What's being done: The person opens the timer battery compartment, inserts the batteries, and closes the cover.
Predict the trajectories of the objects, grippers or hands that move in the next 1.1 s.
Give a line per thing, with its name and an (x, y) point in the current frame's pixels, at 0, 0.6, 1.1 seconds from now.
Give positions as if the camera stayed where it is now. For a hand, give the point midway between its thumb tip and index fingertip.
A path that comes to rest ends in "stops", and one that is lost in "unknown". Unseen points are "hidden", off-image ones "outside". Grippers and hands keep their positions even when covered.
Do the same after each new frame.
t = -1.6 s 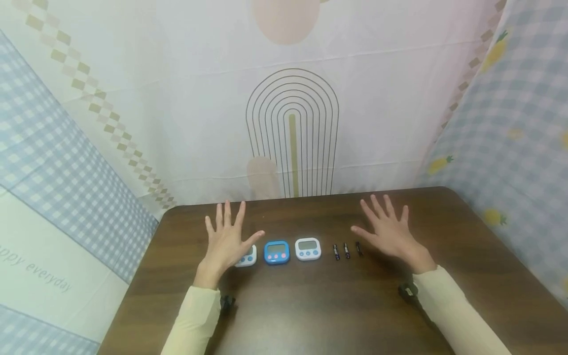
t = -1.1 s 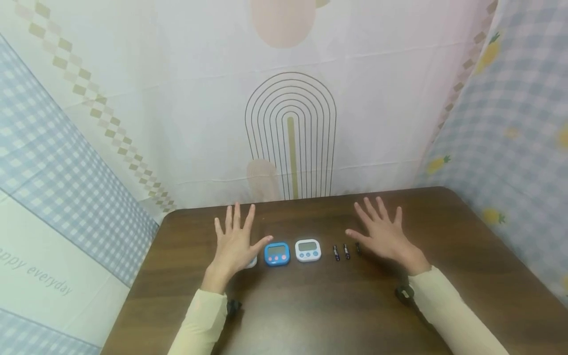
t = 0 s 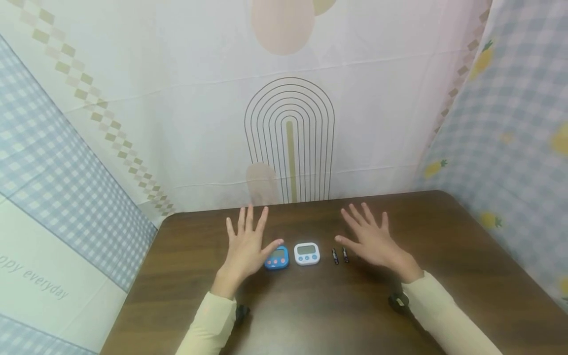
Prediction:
left hand: (277, 223) (286, 225) (293, 227)

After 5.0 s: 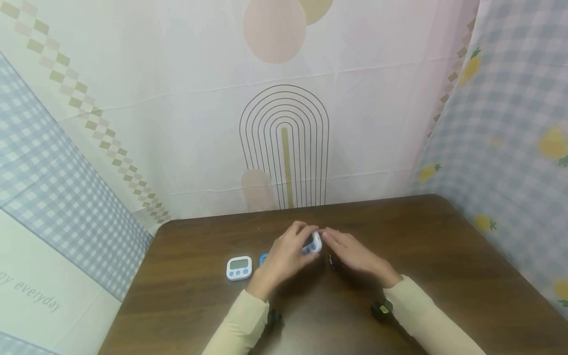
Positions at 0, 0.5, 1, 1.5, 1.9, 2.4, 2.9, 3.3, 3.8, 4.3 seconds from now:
white digital timer: (312, 244) (314, 240) (315, 235) stops
left hand: (320, 240) (319, 239) (321, 236) (320, 234) (320, 233) (319, 232) (312, 226) stops

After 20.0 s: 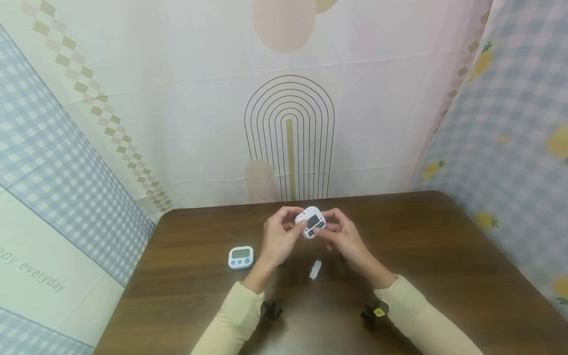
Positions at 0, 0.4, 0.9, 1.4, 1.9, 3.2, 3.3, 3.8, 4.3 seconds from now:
white battery cover: (315, 269) (315, 269) (315, 269) (316, 268) (315, 267) (311, 270) (311, 268) (309, 260) (308, 247)
right hand: (318, 223) (312, 239) (315, 256) (316, 267) (318, 270) (311, 267) (311, 266) (310, 258) (310, 248)

